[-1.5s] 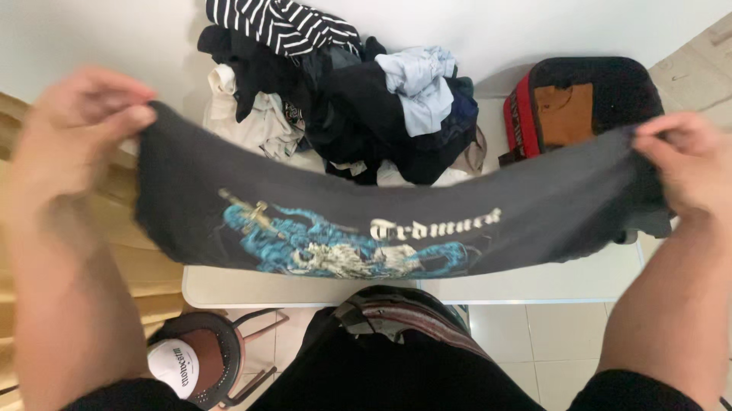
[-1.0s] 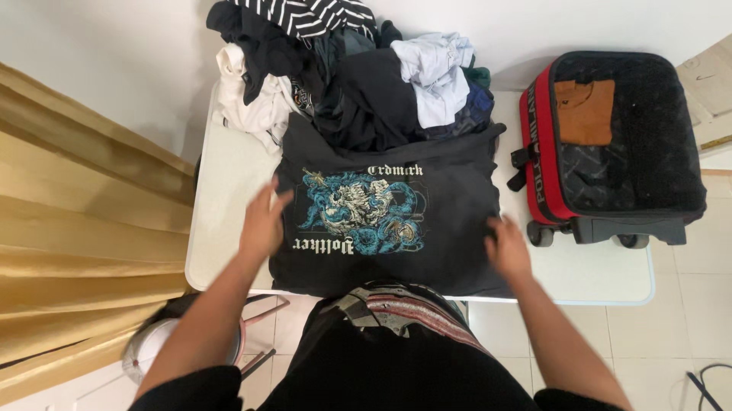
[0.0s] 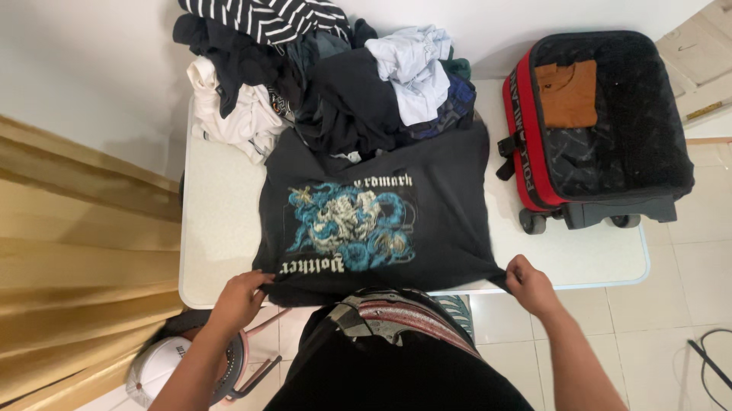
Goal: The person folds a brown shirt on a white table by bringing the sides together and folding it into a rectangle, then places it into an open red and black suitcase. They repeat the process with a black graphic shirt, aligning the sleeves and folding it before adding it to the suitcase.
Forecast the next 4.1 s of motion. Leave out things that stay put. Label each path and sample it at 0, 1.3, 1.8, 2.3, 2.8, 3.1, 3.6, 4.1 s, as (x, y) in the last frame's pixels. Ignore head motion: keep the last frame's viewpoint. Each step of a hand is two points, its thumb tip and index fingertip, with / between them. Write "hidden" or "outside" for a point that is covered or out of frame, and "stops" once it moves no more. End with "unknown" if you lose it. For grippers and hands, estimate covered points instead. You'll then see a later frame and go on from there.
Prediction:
black graphic T-shirt: (377, 217) (375, 186) (378, 145) (374, 168) (375, 213) (375, 217) (374, 216) (348, 192)
left hand: (262, 291)/(270, 278) (206, 172)/(220, 173) (118, 119)/(143, 118) (160, 140)/(167, 137) (264, 244)/(272, 248) (259, 237)/(266, 240) (254, 230)/(256, 234) (183, 167)/(185, 169)
right hand: (507, 276)/(511, 272) (551, 173)/(549, 173) (644, 108)/(638, 112) (598, 128)/(598, 132) (485, 234)/(495, 239) (476, 236)/(484, 239) (486, 231)/(491, 234) (508, 195)/(505, 191)

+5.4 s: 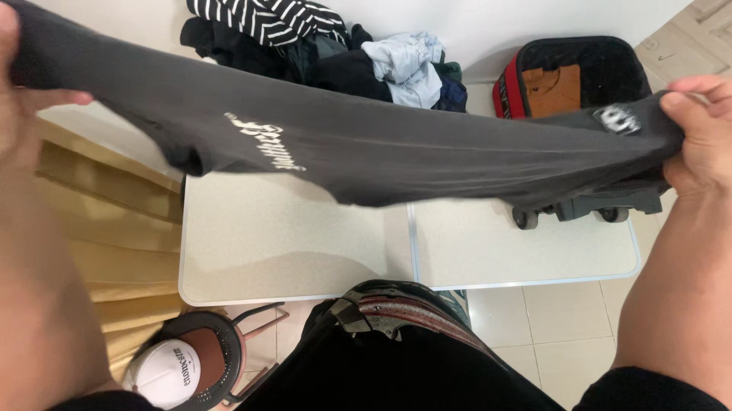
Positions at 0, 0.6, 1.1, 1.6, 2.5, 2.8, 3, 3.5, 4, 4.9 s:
black graphic T-shirt: (372, 148) (369, 149) (403, 38) (356, 181) (353, 158) (365, 213) (369, 225) (371, 230) (375, 234) (359, 234)
left hand: (34, 33)/(59, 33) (84, 1)/(91, 2) (50, 59)/(46, 51) (132, 104)/(130, 101) (213, 205)/(211, 202) (238, 258)/(235, 257) (247, 279)/(244, 276) (251, 288)/(245, 284) (246, 294)/(249, 292) (274, 296)/(269, 290)
right hand: (667, 98)/(682, 86) (623, 60)/(632, 50) (641, 73)/(648, 64) (556, 103)/(563, 95) (507, 188)/(513, 182) (492, 235)/(497, 228) (492, 251)/(499, 242) (493, 258)/(506, 246) (501, 262)/(509, 248) (300, 204)/(299, 201)

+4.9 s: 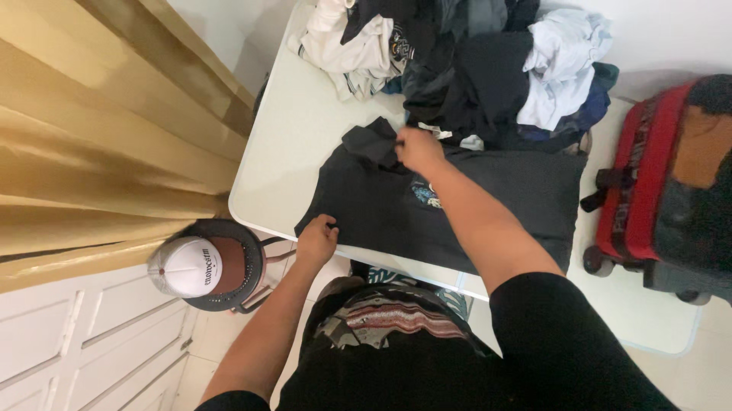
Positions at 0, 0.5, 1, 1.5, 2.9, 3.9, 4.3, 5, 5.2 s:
black graphic T-shirt: (435, 200) (440, 204) (435, 204) (442, 209) (442, 209) (442, 209) (440, 218) (444, 198) (448, 198)
left hand: (335, 230)/(332, 222) (337, 228)/(332, 220) (338, 230)/(332, 220) (328, 226)/(321, 204) (379, 245)/(377, 213) (378, 179)/(377, 158) (384, 125)/(370, 100) (384, 79)/(378, 60) (409, 130)/(410, 105)
right hand: (398, 146)/(397, 142) (394, 168)/(405, 147) (417, 131)/(422, 127) (534, 237)/(553, 221) (549, 294)/(561, 271) (569, 261)/(576, 253) (571, 191)/(586, 170) (614, 167)/(629, 161) (552, 182)/(565, 168)

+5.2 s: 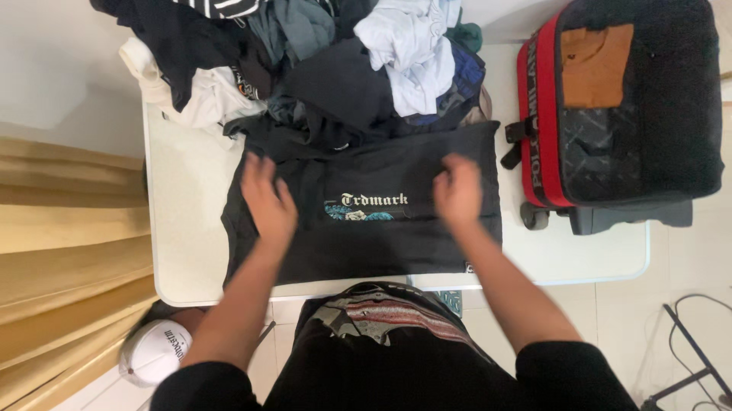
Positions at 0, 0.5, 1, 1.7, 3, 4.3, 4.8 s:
left hand: (281, 184)/(267, 162) (297, 251)/(277, 228) (292, 269)/(269, 248) (290, 276)/(276, 253) (225, 222)/(228, 214) (277, 250)/(273, 242) (241, 269)/(249, 266)
right hand: (443, 178)/(449, 162) (497, 211)/(508, 192) (501, 260)/(514, 239) (521, 260)/(524, 259) (456, 223)/(467, 209) (437, 241)/(449, 212) (296, 248)/(298, 240)

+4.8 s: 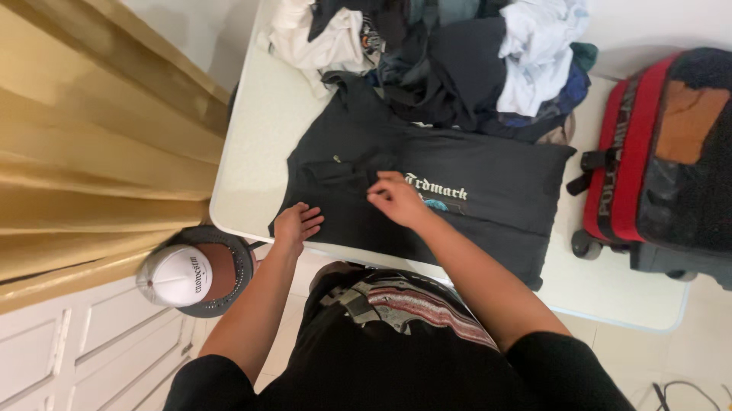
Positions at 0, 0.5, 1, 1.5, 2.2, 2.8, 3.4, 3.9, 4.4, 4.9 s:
left hand: (301, 203)/(307, 205) (286, 210)/(302, 209) (276, 209)/(294, 219) (286, 210)/(294, 212) (282, 218)/(285, 224) (308, 219)/(303, 210) (331, 234)/(328, 210) (332, 231)/(330, 207) (334, 216)/(332, 208) (330, 213)/(316, 215)
right hand: (370, 197)/(372, 190) (366, 175)/(355, 169) (405, 242)/(395, 240) (417, 245)/(408, 242) (422, 257)/(416, 248) (405, 193)/(408, 187) (416, 170)/(418, 171) (549, 248)/(543, 247) (484, 260)/(494, 245) (479, 279)/(493, 254)

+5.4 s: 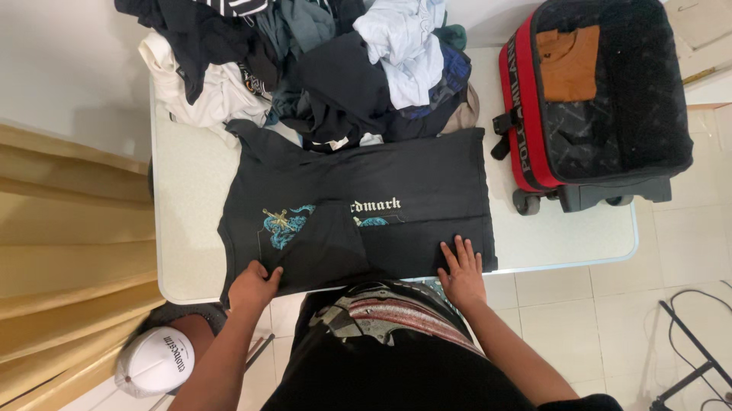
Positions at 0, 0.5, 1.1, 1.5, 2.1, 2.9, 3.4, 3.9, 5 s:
black graphic T-shirt: (358, 212) (358, 217) (359, 215) (362, 212) (354, 203) (356, 227) (357, 234) (359, 232) (359, 223)
left hand: (279, 270)/(262, 278) (271, 212)/(274, 210) (251, 152)/(224, 146) (244, 137)/(241, 133) (220, 125)/(215, 110) (226, 238)/(223, 229) (257, 273)/(261, 264) (235, 207)/(219, 214) (228, 191)/(220, 179)
right hand: (439, 271)/(443, 243) (455, 218)/(456, 209) (465, 150)/(472, 126) (467, 154)/(473, 138) (477, 138)/(486, 129) (487, 187)/(485, 175) (487, 213)/(486, 203) (485, 217)/(484, 206) (482, 168)/(487, 161)

